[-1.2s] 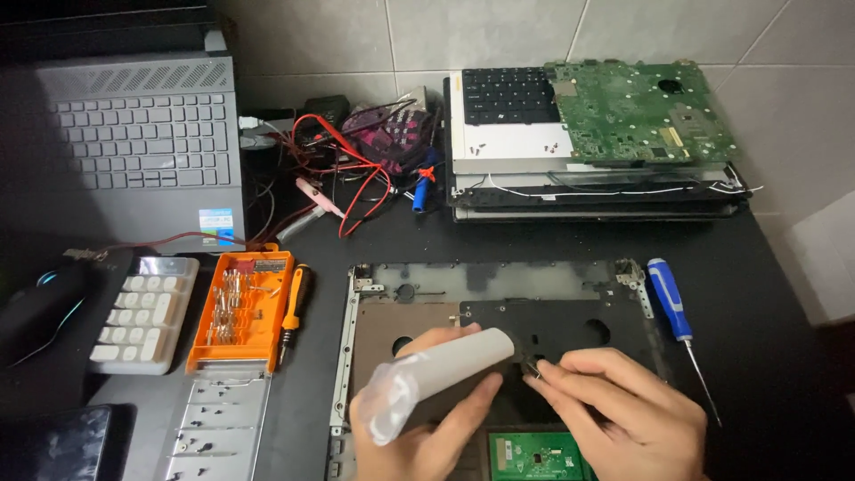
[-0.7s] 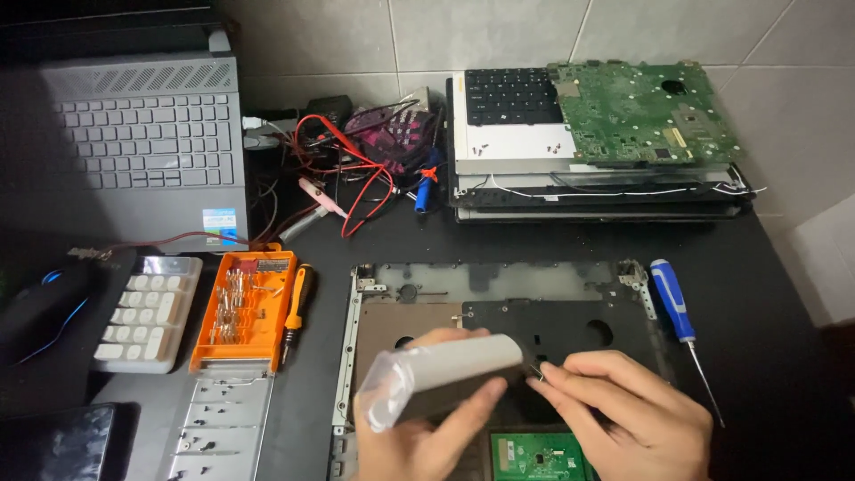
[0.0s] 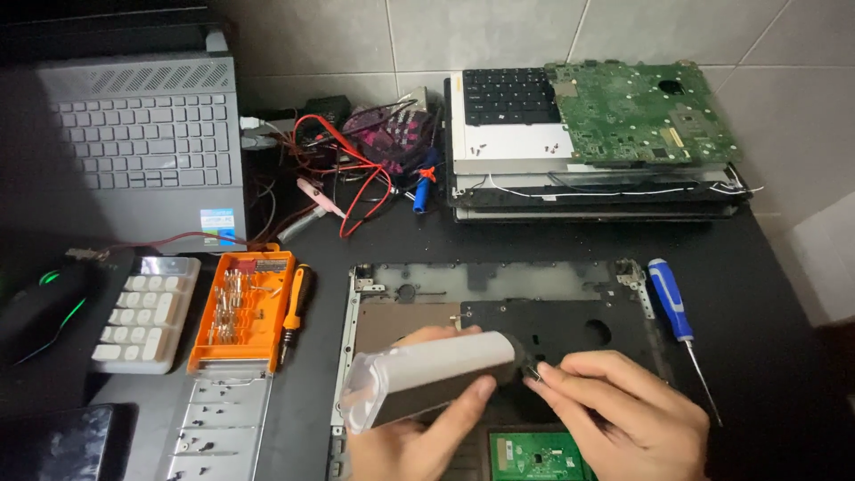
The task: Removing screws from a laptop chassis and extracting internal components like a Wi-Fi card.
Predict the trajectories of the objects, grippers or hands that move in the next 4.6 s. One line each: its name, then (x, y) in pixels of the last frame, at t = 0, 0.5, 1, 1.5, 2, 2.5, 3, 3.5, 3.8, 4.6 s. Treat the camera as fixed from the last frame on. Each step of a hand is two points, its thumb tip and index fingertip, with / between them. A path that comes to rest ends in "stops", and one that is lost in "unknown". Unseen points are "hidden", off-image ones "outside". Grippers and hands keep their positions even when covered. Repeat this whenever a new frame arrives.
white and gray cleaning brush: (430, 377) (445, 377) (439, 376) (422, 371) (424, 389) (432, 375) (434, 384) (438, 391) (442, 393) (447, 376)
small green circuit board with ports: (533, 373) (536, 374) (540, 377) (529, 366) (529, 355) (533, 345) (545, 354) (536, 351) (536, 352) (542, 366)
left hand: (493, 386)/(468, 340) (498, 389)/(473, 343) (492, 397)/(469, 344) (481, 382)/(448, 334) (489, 395)/(453, 338) (490, 384)/(462, 335) (493, 396)/(459, 342) (500, 397)/(468, 344) (503, 402)/(465, 348) (500, 386)/(479, 341)
right hand: (532, 372)/(540, 372) (530, 372)/(538, 372) (533, 374)/(543, 379) (533, 367)/(544, 366) (545, 379)/(541, 366) (557, 367)/(537, 352) (547, 374)/(539, 360) (556, 364)/(546, 355) (553, 369)/(542, 362) (557, 368)/(546, 373)

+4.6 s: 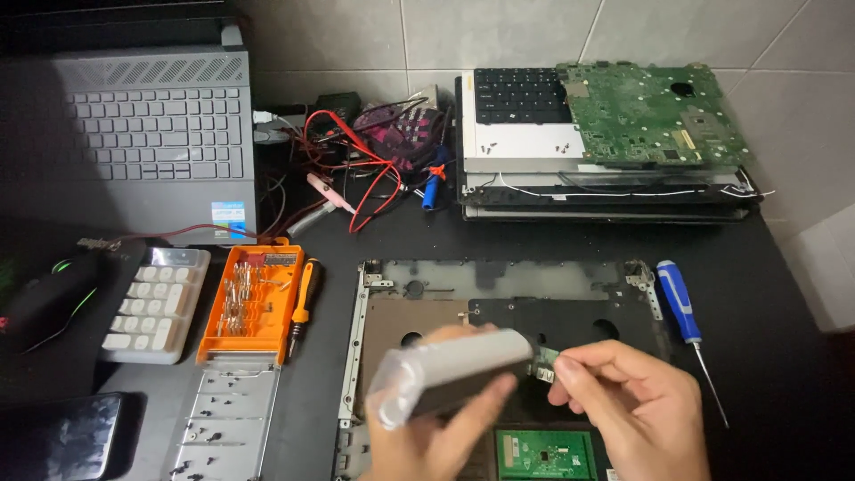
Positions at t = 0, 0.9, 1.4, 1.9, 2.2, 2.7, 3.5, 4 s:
white and gray cleaning brush: (452, 371) (436, 361) (436, 366) (429, 378) (436, 379) (455, 390) (439, 392) (432, 379)
small green circuit board with ports: (545, 365) (544, 362) (571, 349) (544, 364) (544, 363) (556, 370) (553, 369) (545, 369)
left hand: (504, 382)/(483, 338) (487, 376)/(456, 329) (494, 382)/(463, 333) (493, 389)/(463, 335) (497, 393)/(466, 336) (510, 399)/(482, 346) (503, 398)/(475, 343) (490, 382)/(458, 330)
right hand: (560, 366)/(548, 371) (572, 354)/(563, 364) (555, 368)/(552, 313) (542, 387)/(527, 358) (542, 385)/(525, 361) (538, 383)/(518, 367) (543, 385)/(522, 366) (546, 387)/(524, 371)

